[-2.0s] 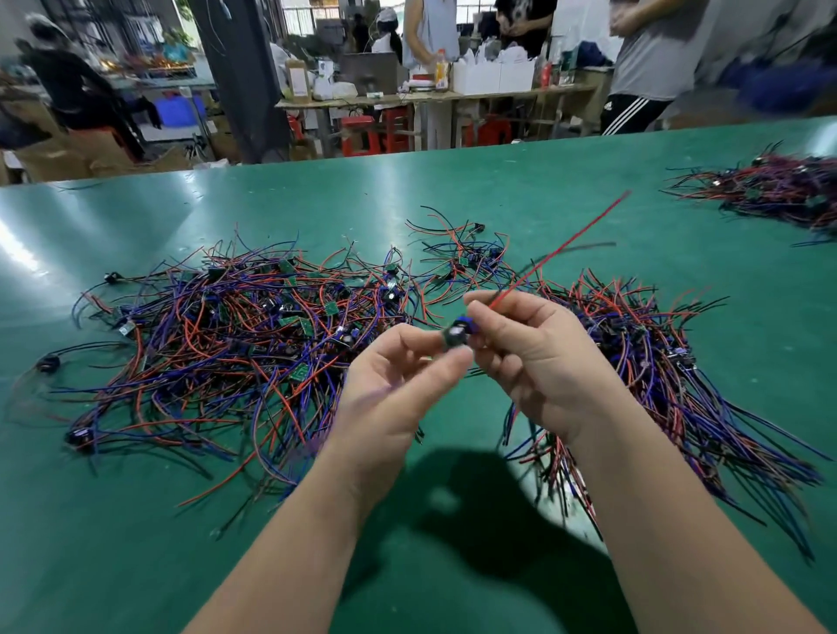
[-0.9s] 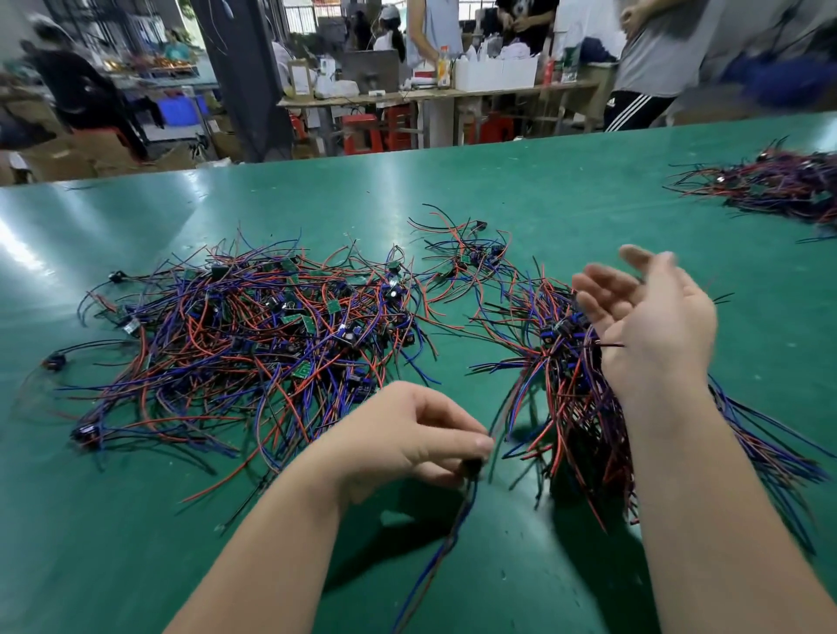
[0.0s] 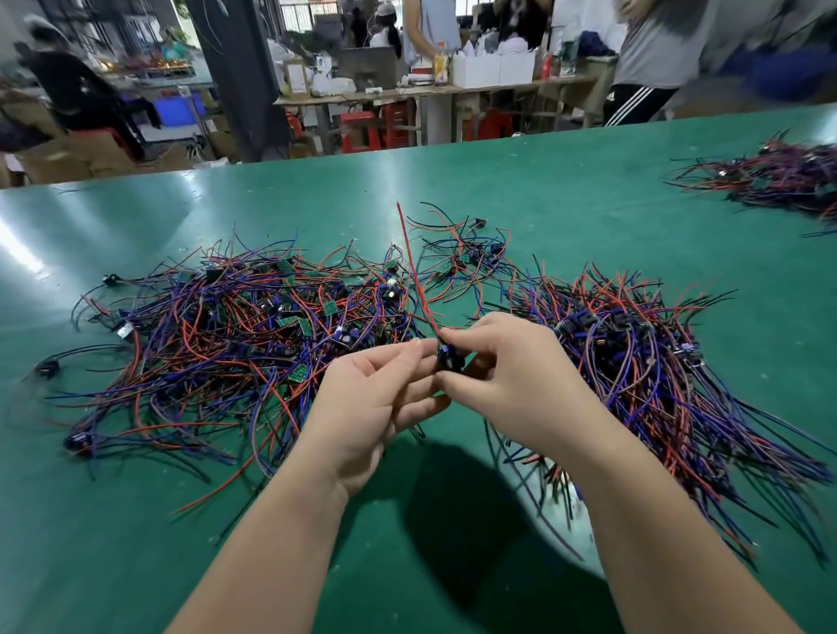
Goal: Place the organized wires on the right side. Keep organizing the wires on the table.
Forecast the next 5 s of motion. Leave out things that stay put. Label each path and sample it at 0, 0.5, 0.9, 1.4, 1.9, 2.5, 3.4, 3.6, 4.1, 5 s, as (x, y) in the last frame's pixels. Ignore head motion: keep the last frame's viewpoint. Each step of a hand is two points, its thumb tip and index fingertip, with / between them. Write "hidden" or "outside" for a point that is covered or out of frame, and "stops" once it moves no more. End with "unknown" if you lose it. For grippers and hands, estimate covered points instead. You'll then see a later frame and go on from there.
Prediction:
small circuit module with colored wires: (449, 356) (606, 327) hidden hidden hidden hidden hidden hidden hidden hidden
small circuit module with colored wires: hidden hidden (316, 366) (321, 249) (396, 263) (454, 294) (382, 333) (402, 337) (440, 375) (392, 389)
left hand: (423, 344)/(444, 346) (347, 376)/(315, 350) (316, 354)/(318, 342) (303, 302)/(302, 298) (385, 317)/(386, 318) (453, 363)/(448, 373) (372, 313)/(400, 330) (389, 319)/(427, 340) (444, 367)/(457, 381) (391, 381)/(423, 371)
right hand: (437, 370)/(431, 338) (603, 312)/(623, 277) (534, 298)/(524, 270) (473, 328)/(453, 319) (437, 322)/(410, 336) (474, 303)/(494, 285) (467, 309)/(475, 324) (423, 332)/(431, 379) (433, 347)/(445, 345) (515, 275)/(486, 293)

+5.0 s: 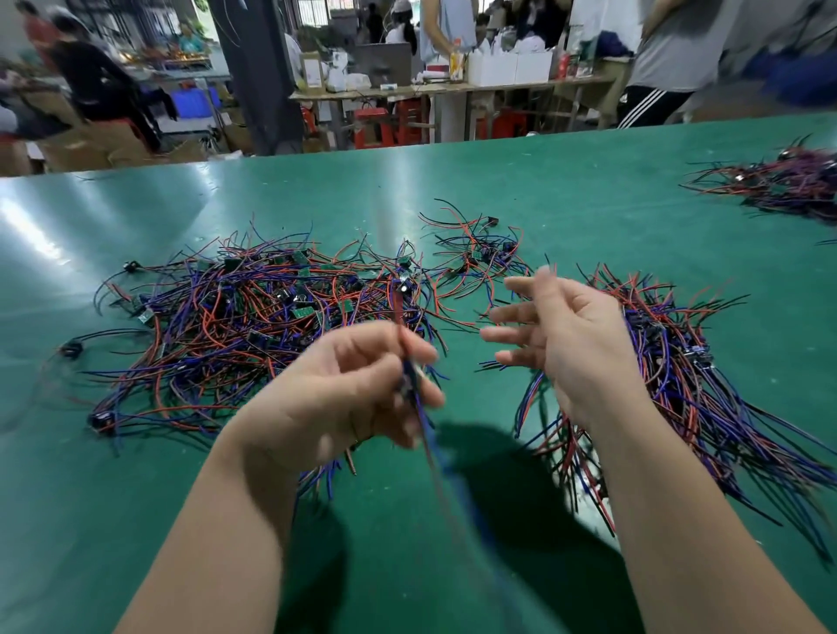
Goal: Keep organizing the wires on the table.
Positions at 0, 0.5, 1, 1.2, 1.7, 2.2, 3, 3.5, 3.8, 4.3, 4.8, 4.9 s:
small circuit module with colored wires: (408, 375) (439, 345) (469, 378) (481, 442) (430, 385) (584, 278) hidden hidden hidden hidden hidden hidden
small circuit module with colored wires: hidden hidden hidden hidden hidden hidden (317, 366) (315, 361) (293, 308) (362, 286) (443, 334) (450, 350)
left hand: (408, 367)/(437, 360) (478, 380)/(445, 341) (480, 391)/(478, 393) (498, 453)/(484, 442) (442, 373)/(438, 382) (366, 331)/(369, 329) (341, 368)/(309, 363) (330, 360)/(330, 348) (314, 299)/(290, 284) (368, 290)/(357, 266) (438, 331)/(449, 317) (447, 338)/(463, 340)
right hand: (527, 273)/(499, 290) (455, 325)/(440, 334) (450, 349)/(460, 354) (498, 299)/(510, 305) (506, 284)/(518, 257) (560, 277)/(571, 257) (647, 293)/(665, 269) (566, 290)/(568, 256) (563, 291)/(559, 259) (454, 344)/(431, 335) (448, 328)/(439, 304) (445, 332)/(438, 315)

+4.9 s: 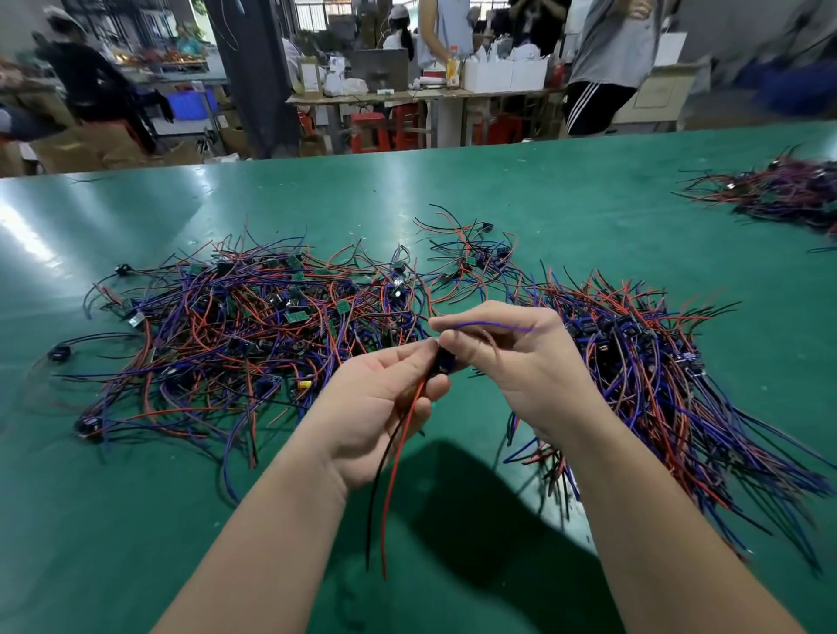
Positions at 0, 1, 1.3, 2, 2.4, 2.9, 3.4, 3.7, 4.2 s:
small circuit module with colored wires: (442, 357) (479, 458) (429, 330) (462, 372) (476, 465) (433, 384) (583, 264) (628, 307) hidden
left hand: (439, 345)/(455, 347) (478, 454)/(511, 444) (427, 338)/(408, 333) (462, 361)/(458, 349) (482, 479)/(467, 456) (445, 372)/(430, 373) (353, 313)/(362, 322) (348, 374)/(319, 367) (334, 322)/(331, 323)
right hand: (437, 339)/(429, 322) (566, 257)/(557, 284) (445, 364)/(436, 347) (456, 342)/(460, 344) (489, 304)/(501, 293) (502, 290)/(512, 251) (567, 269)/(582, 247) (612, 302)/(618, 288) (469, 335)/(457, 333)

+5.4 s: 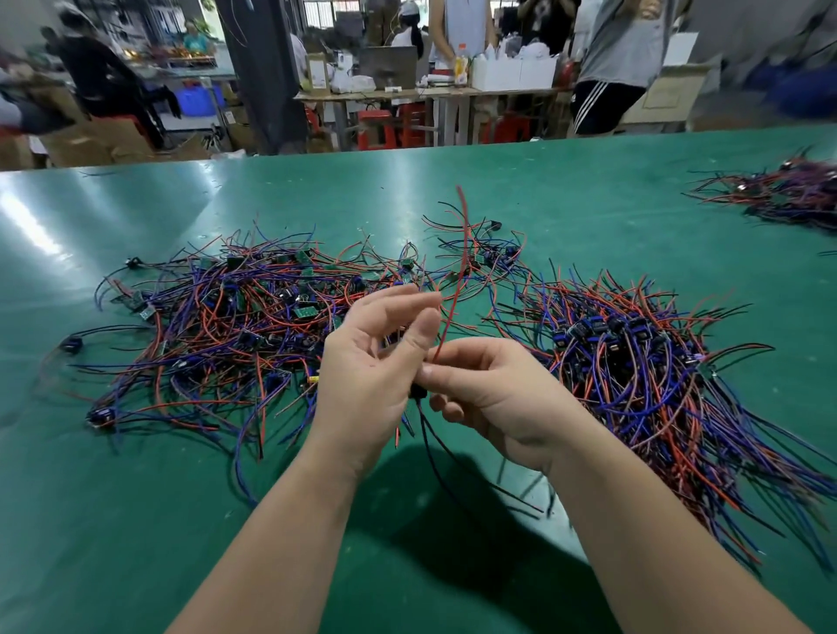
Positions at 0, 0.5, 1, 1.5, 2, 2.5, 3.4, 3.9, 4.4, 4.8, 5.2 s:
small circuit module with colored wires: (418, 386) (458, 364) (455, 422) (437, 319) (486, 328) (493, 423) (439, 373) (614, 312) hidden hidden hidden
small circuit module with colored wires: hidden hidden hidden hidden hidden hidden hidden hidden (332, 325) (461, 284) (484, 309)
left hand: (430, 312)/(438, 300) (467, 367)/(470, 364) (465, 425)/(482, 415) (423, 321)/(420, 316) (461, 343)/(476, 333) (513, 426)/(500, 422) (440, 359)/(439, 371) (350, 353)/(327, 335) (327, 328)/(330, 337) (414, 334)/(423, 338) (472, 384)/(480, 392)
right hand: (406, 380)/(410, 375) (460, 331)/(474, 347) (563, 266)/(575, 281) (446, 355)/(440, 331) (487, 310)/(475, 314) (500, 314)/(495, 318) (423, 395)/(422, 368) (593, 295)/(622, 270) (497, 324)/(491, 308) (478, 305)/(452, 297) (498, 294)/(521, 289)

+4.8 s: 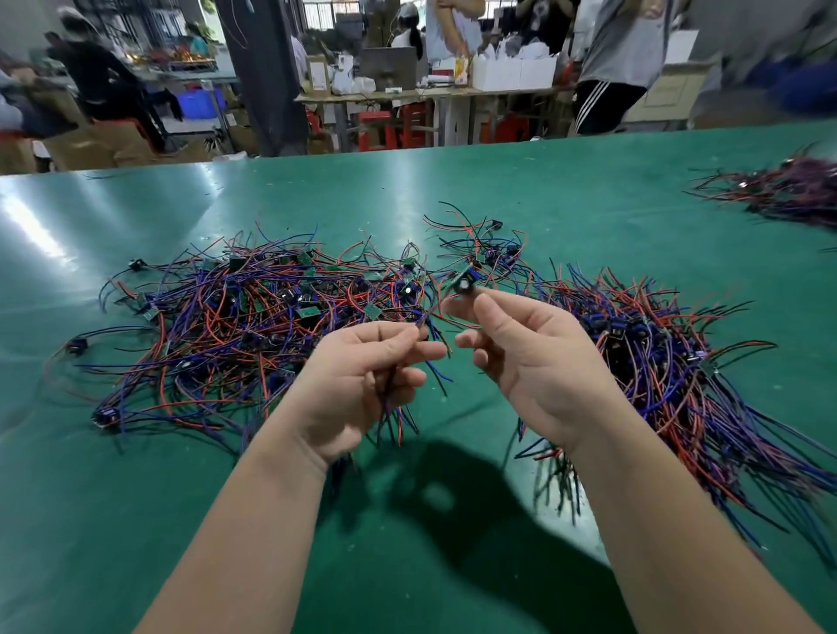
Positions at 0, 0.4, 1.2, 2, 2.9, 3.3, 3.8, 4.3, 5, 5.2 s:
small circuit module with colored wires: (463, 282) (486, 307) (472, 400) (424, 336) (473, 379) (483, 477) (443, 371) (636, 292) (607, 296) hidden
left hand: (417, 333)/(425, 337) (474, 382)/(482, 390) (488, 414)/(480, 429) (426, 329)/(428, 334) (491, 378)/(488, 378) (501, 484)/(487, 466) (444, 348)/(440, 367) (346, 355)/(320, 332) (340, 350)/(285, 336) (314, 343)/(286, 319)
right hand: (480, 303)/(453, 296) (500, 292)/(522, 287) (511, 297)/(521, 287) (477, 349)/(475, 333) (474, 317)/(477, 319) (555, 266)/(557, 281) (419, 390)/(425, 354) (620, 280)/(632, 263) (600, 287)/(597, 272) (593, 288)/(588, 274)

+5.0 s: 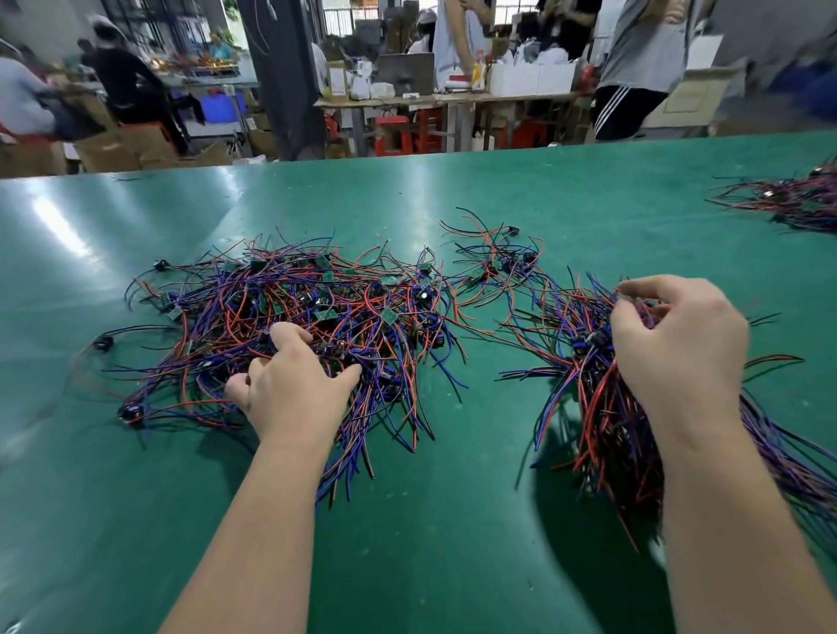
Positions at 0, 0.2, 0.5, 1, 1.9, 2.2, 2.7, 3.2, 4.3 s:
small circuit module with colored wires: hidden (323, 349) (284, 337) (322, 308) (436, 291) (404, 304) (428, 311) (465, 376) (510, 461)
left hand: (357, 353)/(304, 338) (331, 346)/(305, 321) (308, 316)/(259, 311) (329, 303)/(319, 272) (429, 330)/(450, 333) (378, 287)/(420, 328) (441, 297)/(452, 310) (512, 389)/(461, 267) (543, 456)/(522, 455)
right hand: (621, 297)/(618, 281) (613, 298)/(608, 284) (572, 307)/(564, 287) (529, 321)/(516, 307) (486, 358)/(474, 323) (470, 382)/(454, 347) (475, 337)/(464, 339) (463, 359)/(458, 359) (505, 324)/(513, 335)

